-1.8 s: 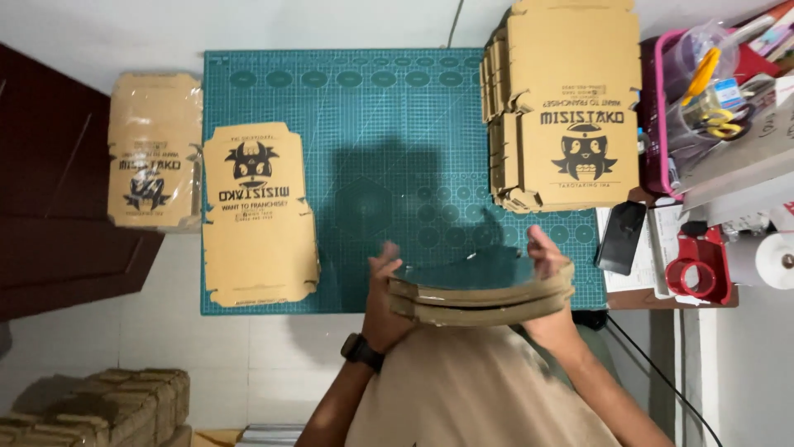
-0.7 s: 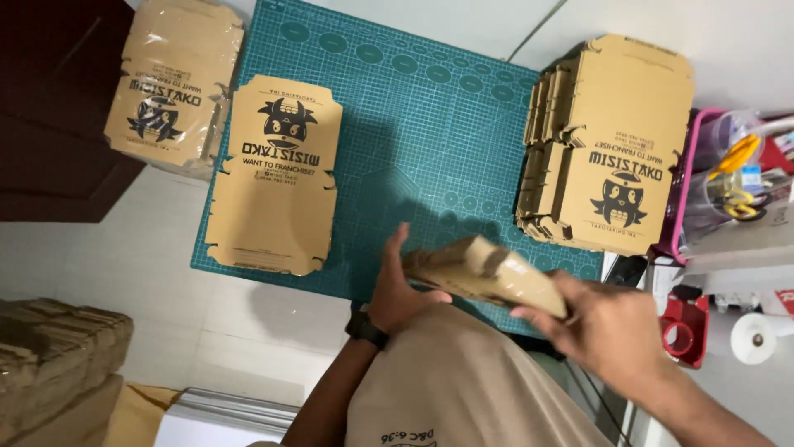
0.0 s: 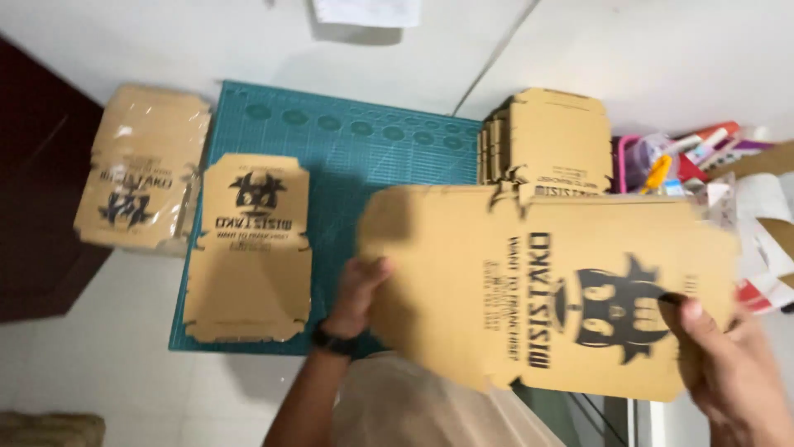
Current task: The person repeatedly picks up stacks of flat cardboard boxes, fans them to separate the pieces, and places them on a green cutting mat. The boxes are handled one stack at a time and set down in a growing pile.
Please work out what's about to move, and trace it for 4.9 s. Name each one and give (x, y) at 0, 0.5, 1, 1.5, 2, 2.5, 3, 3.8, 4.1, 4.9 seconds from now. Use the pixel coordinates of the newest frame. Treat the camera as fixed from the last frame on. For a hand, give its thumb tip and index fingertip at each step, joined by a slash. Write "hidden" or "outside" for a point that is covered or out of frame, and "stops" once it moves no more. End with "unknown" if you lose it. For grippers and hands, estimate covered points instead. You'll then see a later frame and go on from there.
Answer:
thick stack of flat printed cardboard boxes: (540, 288) (439, 326) (450, 342) (581, 387) (586, 411) (593, 432) (590, 441) (591, 436) (597, 430) (595, 430)
left hand: (389, 265)/(400, 255) (295, 304)/(328, 280) (319, 309)/(344, 296) (431, 268)/(421, 215) (557, 333)/(498, 318) (549, 349)/(501, 327) (547, 360)/(507, 334) (541, 353)/(554, 307) (542, 352)/(549, 313) (545, 348)/(554, 307)
right hand: (679, 306)/(668, 287) (565, 343)/(532, 308) (604, 375)/(538, 334) outside/(554, 355) outside/(574, 398) outside/(626, 406) outside/(627, 413) outside outside outside

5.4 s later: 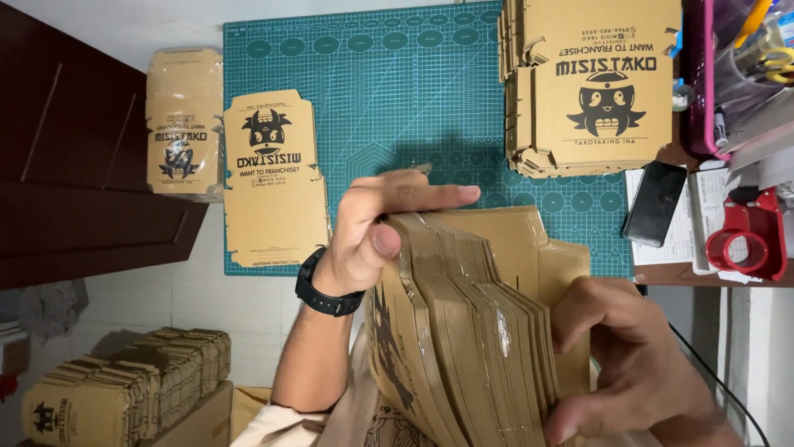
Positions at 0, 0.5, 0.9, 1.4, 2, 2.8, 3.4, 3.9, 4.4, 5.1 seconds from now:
thick stack of flat printed cardboard boxes: (478, 325) (479, 324) (477, 322) (477, 319) (478, 315) (482, 319) (483, 317) (482, 316) (482, 310) (482, 309)
left hand: (381, 234)/(465, 195) (386, 231)/(466, 193) (384, 228)/(468, 188) (383, 221)/(465, 184) (388, 222)/(469, 183) (390, 225)/(472, 186) (389, 223)/(468, 184) (391, 223)/(470, 184) (391, 216)/(470, 179) (392, 215)/(467, 179)
right hand: (559, 435)/(570, 357) (562, 399)/(580, 339) (552, 435)/(561, 357) (556, 376)/(563, 336) (542, 419)/(553, 358) (553, 385)/(541, 361) (537, 421)/(551, 361) (532, 436)/(548, 361) (540, 414)/(551, 351) (520, 426)/(548, 353)

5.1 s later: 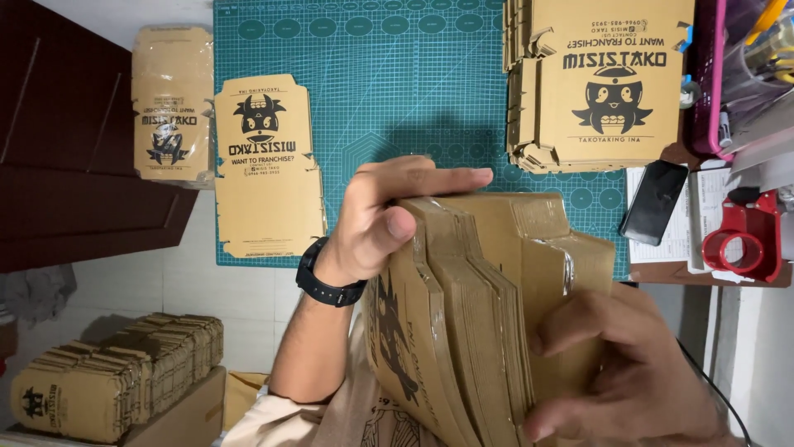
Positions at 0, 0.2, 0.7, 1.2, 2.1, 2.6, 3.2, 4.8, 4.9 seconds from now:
thick stack of flat printed cardboard boxes: (490, 317) (492, 318) (494, 321) (493, 321) (495, 318) (492, 318) (497, 322) (486, 298) (481, 297)
left hand: (400, 219)/(476, 177) (401, 221)/(478, 176) (400, 225)/(479, 178) (401, 224)/(478, 176) (398, 220)/(475, 167) (402, 219)/(474, 162) (406, 222)/(477, 165) (336, 240)/(422, 237) (346, 241)/(408, 241)
right hand: (526, 436)/(556, 361) (534, 432)/(552, 361) (551, 379)/(554, 345) (515, 432)/(551, 375) (543, 373)/(546, 388) (504, 442)/(550, 373) (527, 438)/(548, 370) (510, 339)/(480, 256) (510, 339)/(482, 254)

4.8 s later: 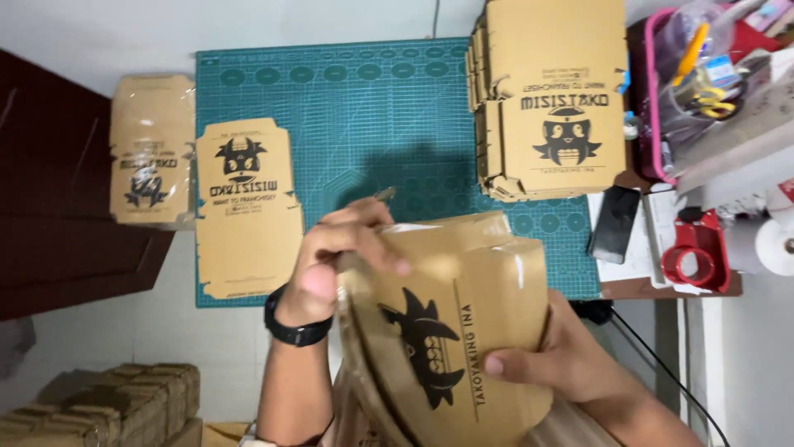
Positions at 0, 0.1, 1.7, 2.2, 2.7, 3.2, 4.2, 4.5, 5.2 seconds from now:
thick stack of flat printed cardboard boxes: (462, 325) (456, 328) (591, 315) (489, 284) (520, 231) (556, 132) (529, 127) (533, 124) (548, 109)
thinner stack of flat printed cardboard boxes: (370, 366) (365, 365) (247, 237) stops
left hand: (321, 281)/(401, 272) (331, 281)/(388, 276) (273, 168)/(249, 159) (323, 214)/(349, 203) (433, 263)/(434, 243) (588, 208)/(582, 203) (550, 189)/(489, 126) (520, 191)/(501, 121) (532, 176)/(511, 124)
right hand: (485, 363)/(455, 286) (485, 363)/(457, 285) (651, 379)/(723, 308) (636, 304)/(613, 266) (693, 145)/(686, 151) outside (587, 196)/(645, 126) (590, 202)/(637, 132) (600, 197)/(633, 122)

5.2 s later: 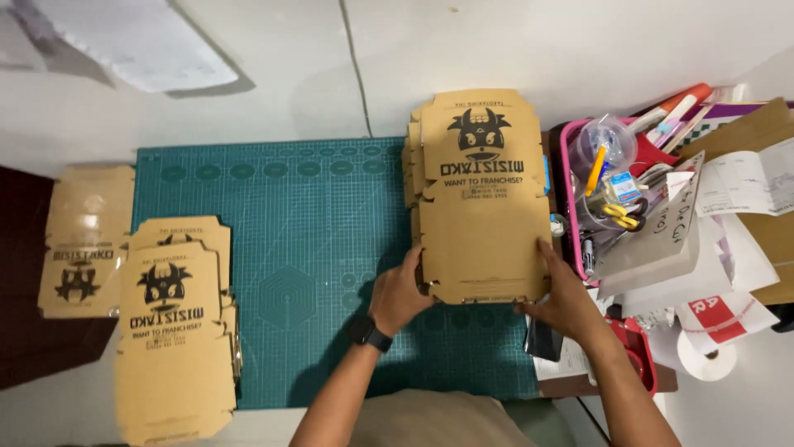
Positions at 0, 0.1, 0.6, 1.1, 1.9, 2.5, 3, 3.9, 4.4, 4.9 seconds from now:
thick stack of flat printed cardboard boxes: (484, 199) (485, 199) (500, 189) stops
thinner stack of flat printed cardboard boxes: (174, 341) (174, 341) (175, 326) (204, 327) (194, 320) (185, 324) (181, 328) (334, 334) (387, 336) (374, 336)
left hand: (445, 292)/(426, 238) (443, 301)/(422, 240) (197, 398)/(159, 413) (131, 419)/(138, 405) (138, 395)/(154, 401) (111, 404)/(129, 409) (92, 408)/(114, 398) (209, 372)/(212, 340) (288, 347)/(278, 318) (285, 353)/(250, 312)
right hand: (514, 310)/(542, 237) (513, 312)/(539, 237) (413, 308)/(416, 291) (156, 254)/(173, 239) (129, 246)/(164, 218) (123, 250)/(158, 223) (114, 254)/(150, 229) (408, 352)/(409, 332) (448, 374)/(473, 349) (442, 382)/(484, 347)

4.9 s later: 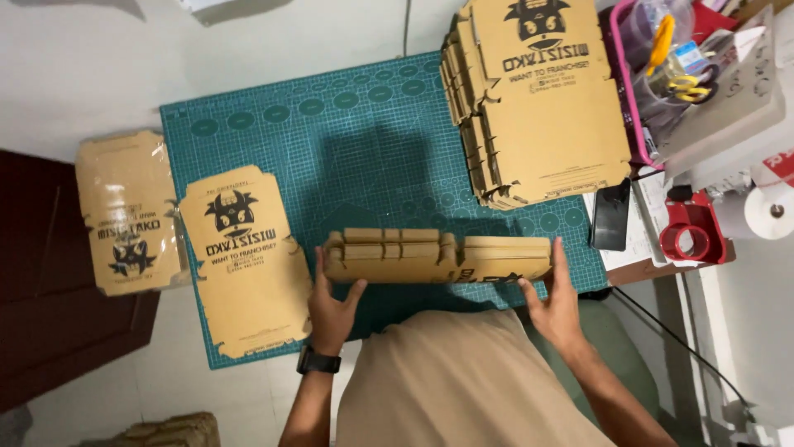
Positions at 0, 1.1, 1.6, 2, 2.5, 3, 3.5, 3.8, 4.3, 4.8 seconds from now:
thinner stack of flat printed cardboard boxes: (438, 257) (445, 251) (406, 299) (409, 335) (453, 343) (534, 392) outside outside outside outside
left hand: (365, 280)/(320, 249) (369, 261)/(346, 243) (267, 301)/(252, 251) unknown
right hand: (522, 280)/(561, 237) (550, 263)/(551, 247) (573, 281)/(530, 244) (511, 329)/(453, 308) (602, 432)/(507, 334) outside/(508, 377) outside/(527, 446) outside outside outside/(557, 435)

